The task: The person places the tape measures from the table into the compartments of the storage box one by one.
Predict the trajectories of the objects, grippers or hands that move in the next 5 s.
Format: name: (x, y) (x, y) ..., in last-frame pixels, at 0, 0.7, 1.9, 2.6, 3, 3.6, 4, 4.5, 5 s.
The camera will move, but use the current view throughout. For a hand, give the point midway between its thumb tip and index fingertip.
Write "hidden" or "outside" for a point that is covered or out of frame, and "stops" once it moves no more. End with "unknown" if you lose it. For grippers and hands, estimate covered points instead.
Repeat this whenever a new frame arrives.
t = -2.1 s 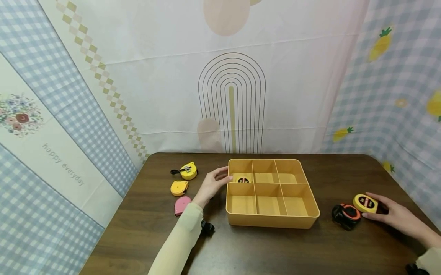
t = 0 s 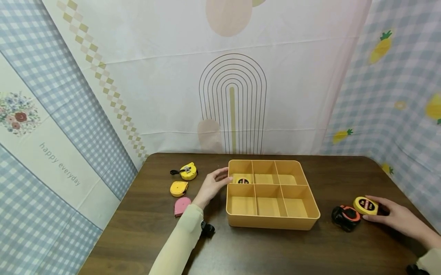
yellow tape measure with black and red label: (366, 206) (368, 206) (372, 202) (375, 195) (381, 189) (393, 179) (397, 175) (395, 171) (386, 165)
right hand: (366, 203) (369, 204) (373, 198) (376, 192) (382, 186) (393, 176) (397, 173) (396, 169) (387, 162)

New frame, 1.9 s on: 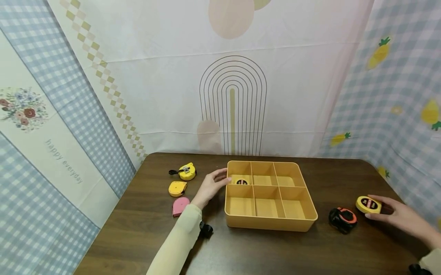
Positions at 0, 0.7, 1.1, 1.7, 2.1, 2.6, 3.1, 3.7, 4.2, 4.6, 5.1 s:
yellow tape measure with black and red label: (369, 205) (372, 198) (378, 192) (389, 183) (393, 179) (391, 175) (383, 168) (365, 156) (348, 145) (335, 140) (321, 131)
right hand: (369, 202) (372, 196) (379, 189) (389, 180) (393, 177) (392, 173) (384, 166) (367, 155) (346, 144) (334, 140) (320, 131)

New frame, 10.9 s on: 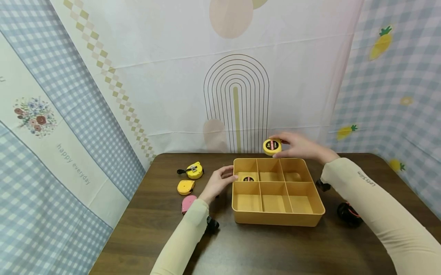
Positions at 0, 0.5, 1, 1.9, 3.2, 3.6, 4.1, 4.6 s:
yellow tape measure with black and red label: (272, 147) (272, 149) (271, 151) (269, 156) (268, 158) (267, 161) (267, 164) (268, 165)
right hand: (273, 147) (272, 150) (271, 153) (271, 157) (269, 158) (269, 162) (268, 166) (269, 167)

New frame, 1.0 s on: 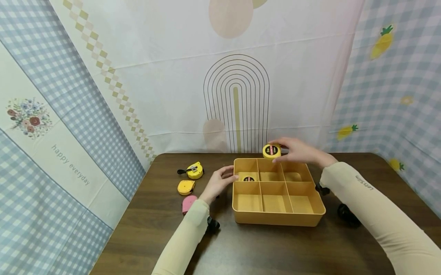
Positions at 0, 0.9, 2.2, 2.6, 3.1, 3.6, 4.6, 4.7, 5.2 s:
yellow tape measure with black and red label: (271, 151) (270, 156) (269, 158) (268, 162) (268, 164) (269, 165) (269, 167) (270, 166) (271, 164)
right hand: (272, 153) (271, 157) (269, 158) (269, 163) (268, 166) (270, 167) (270, 169) (271, 168) (272, 166)

